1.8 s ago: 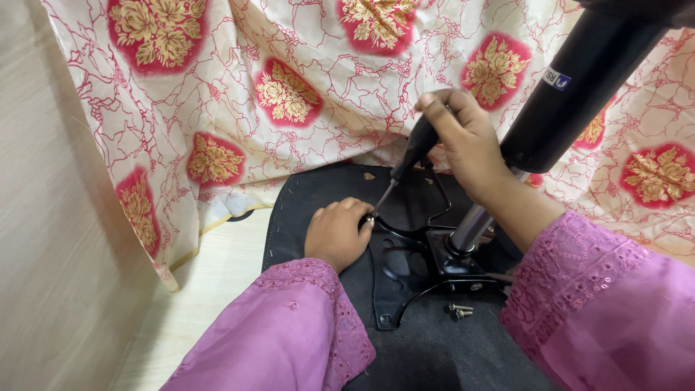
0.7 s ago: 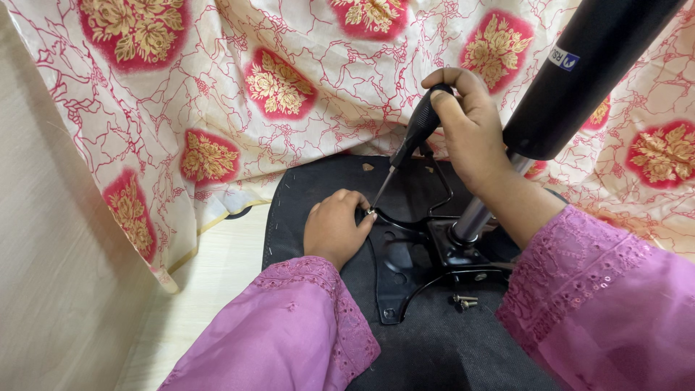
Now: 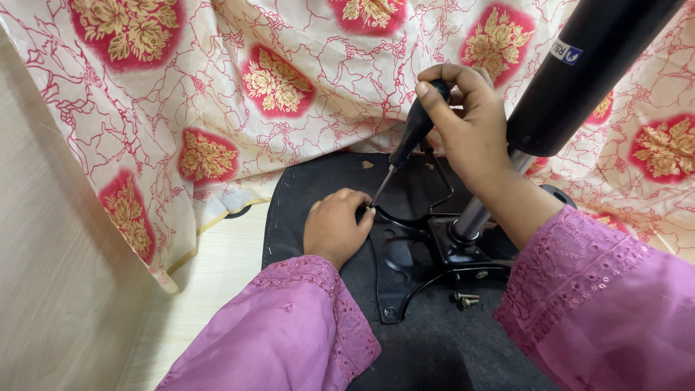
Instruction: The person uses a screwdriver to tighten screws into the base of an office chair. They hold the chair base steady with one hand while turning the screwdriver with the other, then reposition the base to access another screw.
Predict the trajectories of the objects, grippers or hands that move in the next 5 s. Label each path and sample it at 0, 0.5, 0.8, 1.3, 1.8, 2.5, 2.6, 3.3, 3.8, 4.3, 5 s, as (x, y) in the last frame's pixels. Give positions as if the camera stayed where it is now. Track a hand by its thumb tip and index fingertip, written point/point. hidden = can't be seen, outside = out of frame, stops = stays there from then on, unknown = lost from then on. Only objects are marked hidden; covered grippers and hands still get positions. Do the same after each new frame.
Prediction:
right hand: (424, 92)/(425, 83) (425, 94)/(423, 87) (434, 90)/(435, 56) (428, 92)/(422, 72) (426, 90)/(423, 76) (437, 80)/(420, 74) (441, 81)/(420, 72) (437, 88)/(423, 68) (439, 95)/(437, 64) (422, 97)/(420, 78) (431, 97)/(437, 63)

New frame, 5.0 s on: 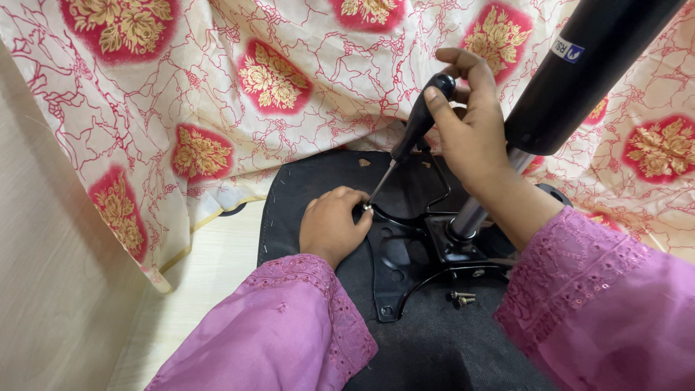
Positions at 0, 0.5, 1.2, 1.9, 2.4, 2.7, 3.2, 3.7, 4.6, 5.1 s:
black-handled screwdriver: (409, 138) (401, 141) (401, 140) (400, 138) (409, 146) (407, 146) (405, 144) (399, 141) (401, 176) (435, 234)
right hand: (430, 94)/(436, 60) (415, 101)/(416, 80) (413, 100)/(418, 66) (427, 93)/(419, 77) (416, 102)/(450, 93) (413, 104)/(443, 80) (412, 97)/(419, 80) (416, 104)/(426, 78) (403, 191)/(425, 133) (454, 267)/(456, 223)

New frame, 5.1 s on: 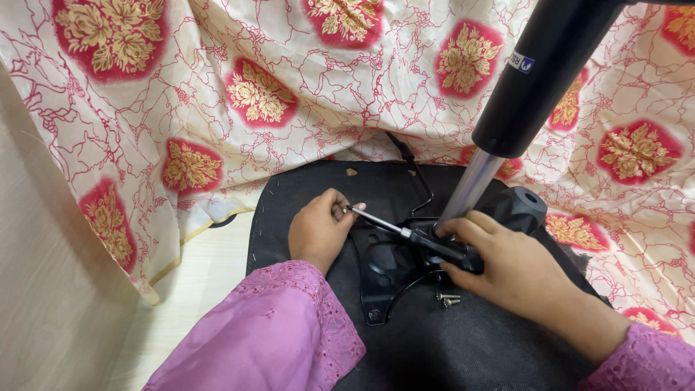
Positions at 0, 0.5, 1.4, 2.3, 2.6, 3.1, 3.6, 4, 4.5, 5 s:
black-handled screwdriver: (419, 239) (476, 219) (579, 206) (553, 193) (553, 191) (565, 193) (564, 194) (545, 190) (580, 179) (562, 180)
chair base with gas cylinder and mounting plate: (484, 165) (484, 165) (484, 165) (493, 144) (493, 140) (498, 132) (469, 117) (453, 133) (463, 148) (442, 153)
small metal screw: (344, 209) (380, 237) (461, 302) hidden hidden hidden hidden hidden hidden hidden
left hand: (357, 210)/(341, 211) (382, 247)/(381, 240) (450, 315)/(455, 303) (502, 161)/(468, 150) (504, 157)/(466, 146) (505, 147)/(473, 139) (462, 125)/(444, 126) (480, 138)/(412, 112) (551, 250)/(523, 160) (531, 264)/(489, 209)
right hand: (439, 270)/(440, 228) (494, 255)/(495, 215) (569, 235)/(593, 208) (552, 210)/(538, 198) (549, 204)/(533, 213) (566, 212)/(548, 194) (569, 224)/(541, 207) (555, 223)/(537, 190) (599, 167)/(627, 115) (582, 165)/(616, 117)

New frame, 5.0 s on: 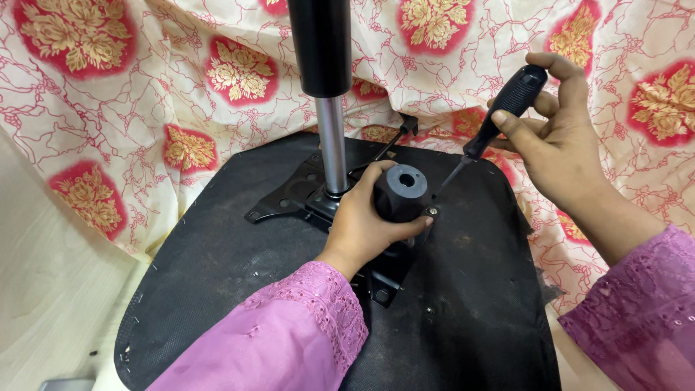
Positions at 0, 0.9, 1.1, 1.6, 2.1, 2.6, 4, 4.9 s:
black-handled screwdriver: (483, 138) (480, 145) (484, 148) (502, 133) (516, 129) (491, 141) (498, 109) (506, 118)
left hand: (430, 222)/(398, 169) (454, 191)/(442, 190) (443, 208)/(430, 204) (434, 207)/(426, 204) (434, 208)/(428, 207) (435, 208)/(433, 206) (522, 124)/(496, 90) (526, 136)/(502, 94)
right hand: (502, 120)/(534, 62) (488, 136)/(517, 77) (495, 133)/(527, 78) (525, 117)/(566, 59) (546, 111)/(595, 59) (506, 126)/(540, 71) (506, 103)/(502, 73) (518, 95)/(520, 79)

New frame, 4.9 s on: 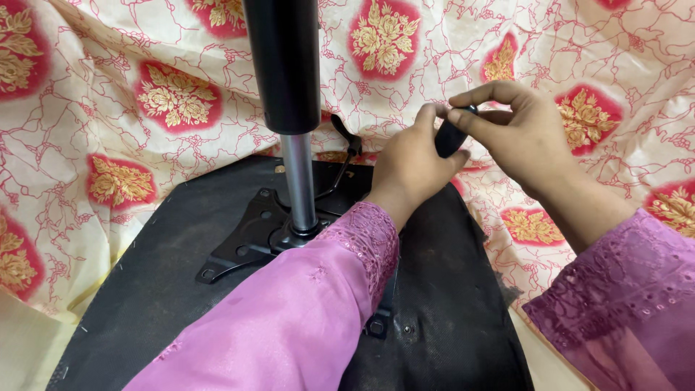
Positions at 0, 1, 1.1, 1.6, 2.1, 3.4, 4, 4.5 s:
black-handled screwdriver: (448, 139) (436, 136) (435, 138) (427, 130) (420, 114) (417, 106) (438, 123) (438, 118)
left hand: (467, 156)/(442, 117) (457, 144)/(438, 104) (458, 143)/(440, 106) (460, 139)/(427, 113) (444, 109)/(427, 106) (433, 87)/(433, 101) stops
right hand: (457, 120)/(457, 105) (442, 119)/(448, 101) (446, 123)/(447, 107) (416, 219)/(405, 205) (400, 243)/(398, 227) (438, 99)/(433, 90) (438, 100)/(441, 93) (445, 101)/(442, 91)

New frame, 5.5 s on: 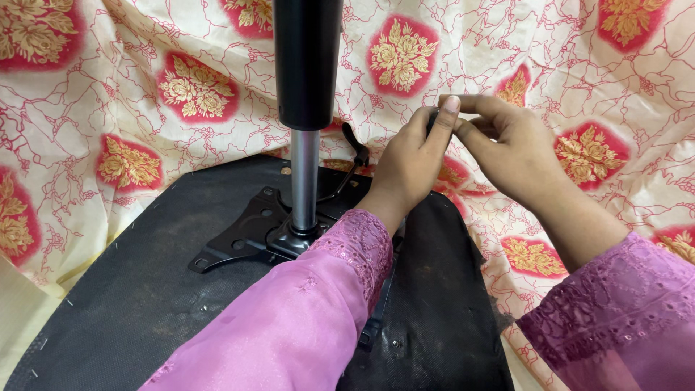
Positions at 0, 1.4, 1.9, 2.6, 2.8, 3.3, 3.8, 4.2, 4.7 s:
black-handled screwdriver: (432, 122) (444, 150) (444, 139) (445, 139) (446, 148) (447, 142) (433, 137) (438, 139) (445, 144)
left hand: (450, 104)/(445, 120) (440, 97)/(436, 125) (455, 145)/(445, 116) (464, 153)/(453, 115) (470, 163)/(454, 126) (465, 156)/(449, 116) (465, 140)/(445, 108) (467, 149)/(450, 113) (472, 152)/(456, 110)
right hand: (456, 125)/(460, 106) (450, 135)/(455, 121) (461, 131)/(458, 115) (465, 124)/(460, 108) (454, 133)/(462, 122) (456, 128)/(464, 111) (455, 136)/(455, 115) (455, 132)/(457, 116) (446, 132)/(464, 113)

